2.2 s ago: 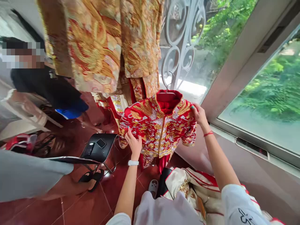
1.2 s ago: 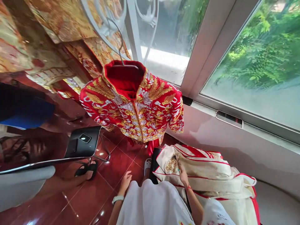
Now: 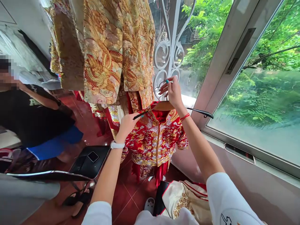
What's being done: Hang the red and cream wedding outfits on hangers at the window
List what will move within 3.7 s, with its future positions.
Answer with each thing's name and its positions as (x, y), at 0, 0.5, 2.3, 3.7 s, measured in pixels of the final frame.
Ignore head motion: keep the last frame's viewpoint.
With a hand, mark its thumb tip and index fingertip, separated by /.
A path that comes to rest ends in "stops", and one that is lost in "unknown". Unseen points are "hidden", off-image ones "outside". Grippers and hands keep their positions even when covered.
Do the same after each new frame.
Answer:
wooden hanger with black arms: (164, 106) (157, 112) (157, 109) (157, 109)
cream skirt with red trim: (185, 200) (185, 200) (218, 215) outside
left hand: (140, 116)/(141, 116) (134, 122)/(134, 122) (152, 207)/(153, 206) (218, 202)/(216, 200)
right hand: (165, 79)/(162, 79) (160, 93)/(159, 92) outside outside

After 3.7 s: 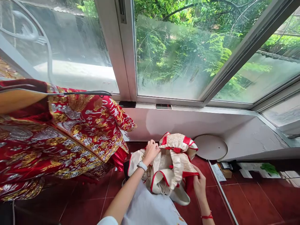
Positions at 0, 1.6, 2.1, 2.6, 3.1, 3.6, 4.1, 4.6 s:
wooden hanger with black arms: (16, 100) (16, 100) (16, 100) (16, 100) (18, 106) (1, 101) (4, 104) (7, 107)
cream skirt with red trim: (166, 167) (148, 182) (115, 186) (52, 207) (46, 197) (52, 182) (35, 186) (4, 203)
left hand: (158, 150)/(156, 150) (129, 187)/(136, 175) (80, 196)/(84, 175) outside outside outside outside unknown
right hand: (193, 173)/(190, 167) (154, 171)/(149, 165) (117, 156)/(127, 126) (95, 123)/(98, 89) (83, 111)/(89, 99) (75, 105)/(82, 91) (83, 107)/(84, 90) (85, 112)/(85, 95)

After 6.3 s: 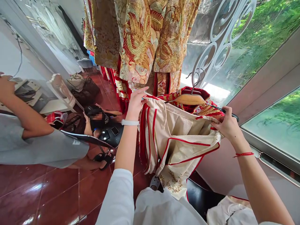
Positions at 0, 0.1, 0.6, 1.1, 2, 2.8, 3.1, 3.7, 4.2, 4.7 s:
cream skirt with red trim: (176, 142) (177, 141) (177, 147) (178, 146) (179, 148) (186, 147) (189, 147) (188, 144) (186, 144) (188, 140)
left hand: (147, 95)/(149, 88) (148, 93)/(150, 86) (163, 108)/(166, 106) (163, 107)/(165, 104) (166, 108)/(166, 106) (163, 107)/(164, 105) (162, 107)/(162, 106) (163, 107)/(163, 104) (224, 117)/(235, 115) (218, 111)/(222, 112)
right hand: (211, 123)/(218, 110) (211, 123)/(217, 111) (210, 122)/(217, 108) (209, 121)/(216, 109) (216, 135)/(234, 118) (244, 120)/(242, 116) (261, 130)/(243, 118) (248, 115)/(240, 109) (249, 119)/(243, 107) (240, 97)/(244, 79)

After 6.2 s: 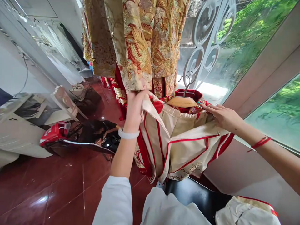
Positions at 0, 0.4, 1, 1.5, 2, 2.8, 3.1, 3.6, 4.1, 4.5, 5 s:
cream skirt with red trim: (178, 139) (176, 140) (180, 135) (180, 134) (178, 134) (182, 136) (181, 136) (175, 135) stops
right hand: (215, 115)/(200, 104) (212, 116)/(202, 101) (211, 107)/(212, 115) (198, 121)/(198, 117) (181, 139)/(180, 137) (185, 150)/(182, 150) (185, 151)/(184, 151) (183, 151)/(182, 152) (189, 131)/(188, 133) (184, 132)/(181, 129) (184, 134)/(179, 134)

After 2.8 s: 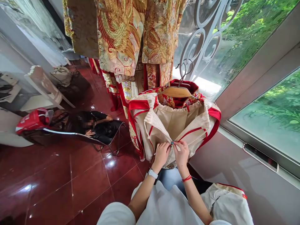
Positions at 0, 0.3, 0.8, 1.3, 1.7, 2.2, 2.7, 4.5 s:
cream skirt with red trim: (172, 130) (172, 130) (167, 128) (164, 127) (166, 128) (166, 128) (165, 129) (171, 130)
left hand: (169, 147)/(171, 148) (169, 147)/(171, 149) (167, 148)/(169, 148) (166, 144)/(166, 147) (171, 127)/(172, 127) (171, 131)/(171, 133) (171, 130)/(171, 131) (149, 95)/(145, 101)
right hand: (174, 143)/(172, 143) (174, 144)/(173, 144) (173, 144)/(172, 145) (180, 124)/(179, 126) (175, 126)/(172, 123) (175, 128)/(169, 128) (172, 128)/(169, 129) (212, 102)/(211, 106)

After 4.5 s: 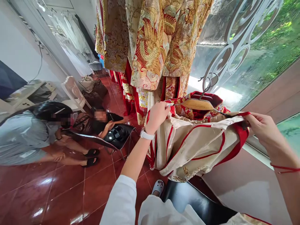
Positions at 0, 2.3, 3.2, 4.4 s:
cream skirt with red trim: (192, 144) (189, 141) (186, 140) (187, 148)
left hand: (169, 106)/(165, 113) (170, 95)/(172, 100) (184, 133)/(181, 132) (194, 148)/(192, 142)
right hand: (242, 117)/(240, 121) (222, 121)/(216, 115) (190, 131)/(187, 127) (194, 142)/(195, 149)

